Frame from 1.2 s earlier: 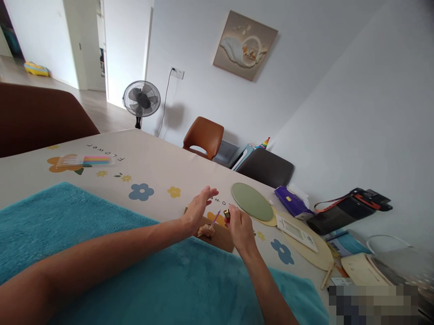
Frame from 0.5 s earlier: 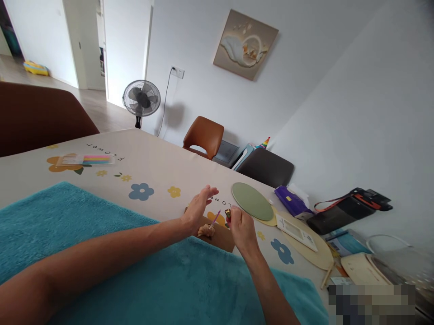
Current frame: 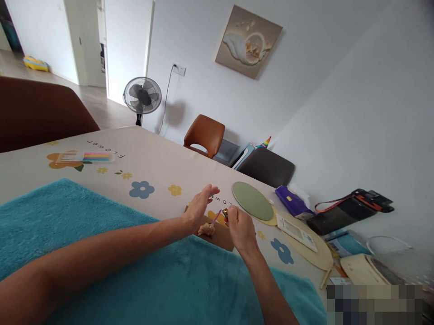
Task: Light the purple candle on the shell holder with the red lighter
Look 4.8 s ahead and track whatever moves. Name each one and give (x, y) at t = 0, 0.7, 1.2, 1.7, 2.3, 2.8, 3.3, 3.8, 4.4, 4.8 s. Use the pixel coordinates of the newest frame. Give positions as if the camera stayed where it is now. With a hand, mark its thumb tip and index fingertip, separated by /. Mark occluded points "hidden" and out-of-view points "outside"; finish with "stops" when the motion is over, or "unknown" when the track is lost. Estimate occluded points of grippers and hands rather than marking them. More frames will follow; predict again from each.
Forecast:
red lighter with gold top: (227, 217) (233, 213) (358, 185) (255, 221) (230, 213) (225, 216) stops
left hand: (209, 185)/(219, 189) (208, 185)/(219, 188) (209, 181)/(219, 185) (206, 174)/(215, 178) (211, 184)/(221, 189) stops
right hand: (231, 207)/(228, 221) (237, 200)/(233, 218) (350, 178)/(316, 193) (306, 194)/(287, 210) (233, 198)/(228, 218) (229, 206)/(227, 222) (232, 207)/(230, 221) (232, 207)/(228, 220) (233, 201)/(227, 217) (230, 207)/(229, 216)

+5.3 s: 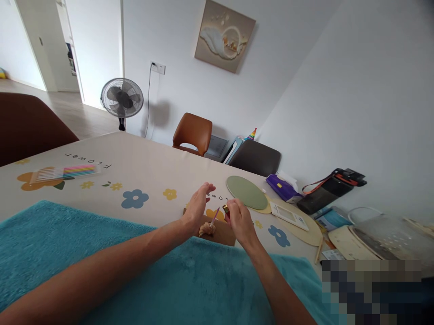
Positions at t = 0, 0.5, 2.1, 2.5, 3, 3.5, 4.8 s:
red lighter with gold top: (227, 212) (226, 214) (282, 208) (230, 221) (226, 215) (226, 215) (251, 218)
right hand: (229, 199)/(230, 212) (228, 202)/(227, 211) (272, 190)/(280, 209) (245, 198)/(250, 216) (227, 199)/(224, 217) (228, 206)/(229, 220) (243, 208)/(248, 217)

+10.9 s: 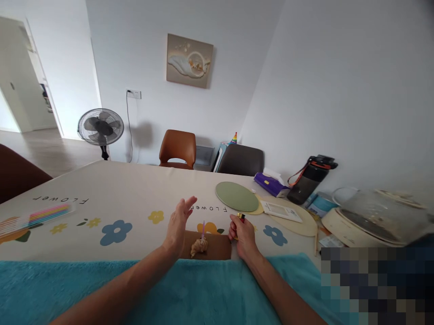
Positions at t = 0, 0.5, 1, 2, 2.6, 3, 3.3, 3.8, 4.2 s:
red lighter with gold top: (240, 220) (239, 224) (222, 225) (214, 227) (209, 225) (214, 226) (222, 228) (247, 227) (247, 227)
right hand: (230, 212)/(236, 222) (240, 206)/(235, 221) (221, 208)/(218, 226) (215, 215)/(219, 227) (210, 214)/(214, 224) (213, 215)/(216, 223) (218, 214)/(226, 230) (253, 213)/(243, 224) (253, 213)/(243, 225)

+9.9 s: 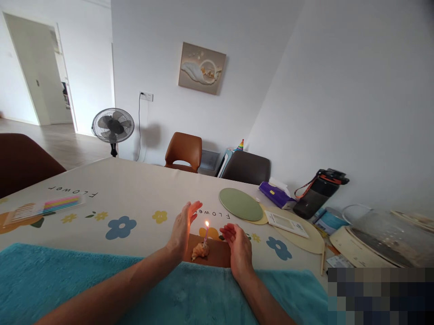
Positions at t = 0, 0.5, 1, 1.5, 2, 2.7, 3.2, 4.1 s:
left hand: (189, 203)/(200, 203) (188, 203)/(200, 203) (189, 203)/(201, 203) (188, 203)/(200, 203) (189, 202)/(200, 202) (189, 203)/(201, 203) (190, 204)/(202, 204) (182, 205)/(192, 207)

